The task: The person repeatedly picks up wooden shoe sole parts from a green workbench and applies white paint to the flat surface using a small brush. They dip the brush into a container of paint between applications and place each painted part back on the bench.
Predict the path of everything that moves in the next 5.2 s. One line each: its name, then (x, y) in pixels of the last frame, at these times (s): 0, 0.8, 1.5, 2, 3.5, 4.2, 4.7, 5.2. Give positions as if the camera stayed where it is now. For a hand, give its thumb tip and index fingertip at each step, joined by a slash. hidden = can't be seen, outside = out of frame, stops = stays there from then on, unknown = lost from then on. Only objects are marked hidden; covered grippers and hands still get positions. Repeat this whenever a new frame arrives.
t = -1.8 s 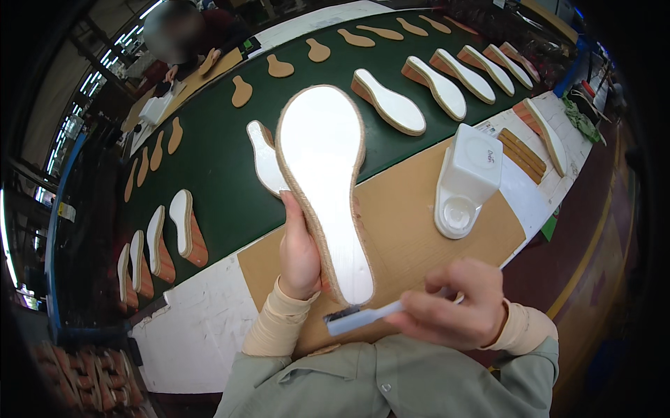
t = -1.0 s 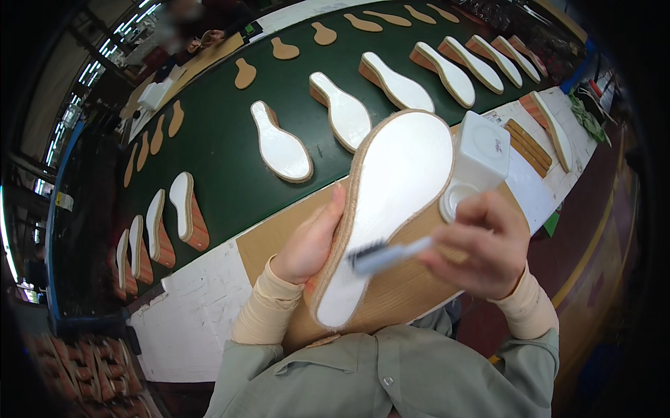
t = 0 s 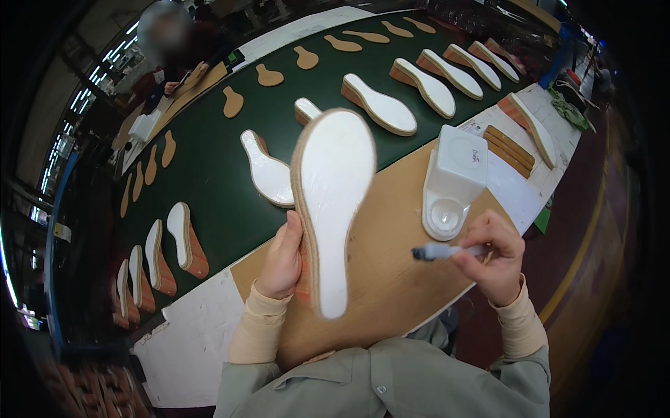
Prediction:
white-topped wedge shoe sole: (331, 207) (328, 256) (332, 218) (305, 205) (309, 237) (290, 227) (297, 228) (290, 221)
small light-blue brush: (456, 252) (461, 230) (369, 230) (342, 304) (372, 321) (406, 232) (369, 274) (345, 308)
left hand: (289, 209)/(329, 204) (289, 245)/(342, 239) (290, 222)/(351, 192) (259, 219)/(327, 176) (274, 217)/(331, 196) (249, 234)/(305, 195) (259, 247)/(322, 210) (247, 246)/(313, 200)
right hand: (449, 258)/(462, 250) (461, 233)/(473, 234) (371, 249)/(389, 240) (360, 292)/(375, 286) (385, 305)/(397, 296) (401, 256)/(422, 244) (387, 267)/(409, 256) (361, 306)/(381, 303)

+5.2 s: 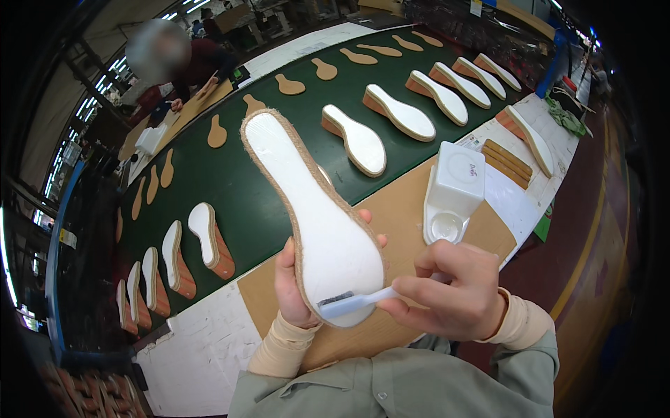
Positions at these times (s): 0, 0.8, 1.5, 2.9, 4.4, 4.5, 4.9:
white-topped wedge shoe sole: (317, 222) (329, 230) (282, 213) (258, 205) stops
white-topped wedge shoe sole: (209, 239) (209, 239) (209, 239) (231, 230) (292, 238) (295, 241) (326, 251)
small light-blue brush: (377, 297) (385, 224) (398, 273) (455, 242) (359, 339) (360, 341) (365, 326)
left hand: (279, 243)/(339, 202) (292, 233)/(344, 206) (260, 211)/(296, 189) (207, 227)/(235, 204) (268, 230)/(328, 222) (271, 229)/(331, 223) (304, 234)/(357, 241)
right hand: (391, 295)/(411, 288) (394, 244)/(415, 236) (399, 279)/(413, 269) (457, 248)/(467, 246) (370, 336)/(382, 331) (373, 331)/(385, 324) (374, 323)/(386, 308)

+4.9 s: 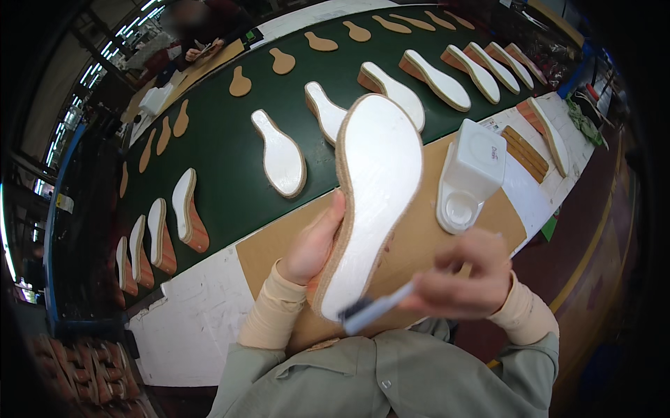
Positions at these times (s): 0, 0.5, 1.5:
white-topped wedge shoe sole: (368, 204) (373, 225) (326, 178)
small light-blue brush: (396, 298) (419, 240) (471, 241)
left hand: (331, 190)/(387, 203) (338, 212)/(372, 218) (316, 199)/(338, 188)
right hand: (404, 295)/(422, 279) (421, 250)/(438, 240) (462, 248)/(476, 242)

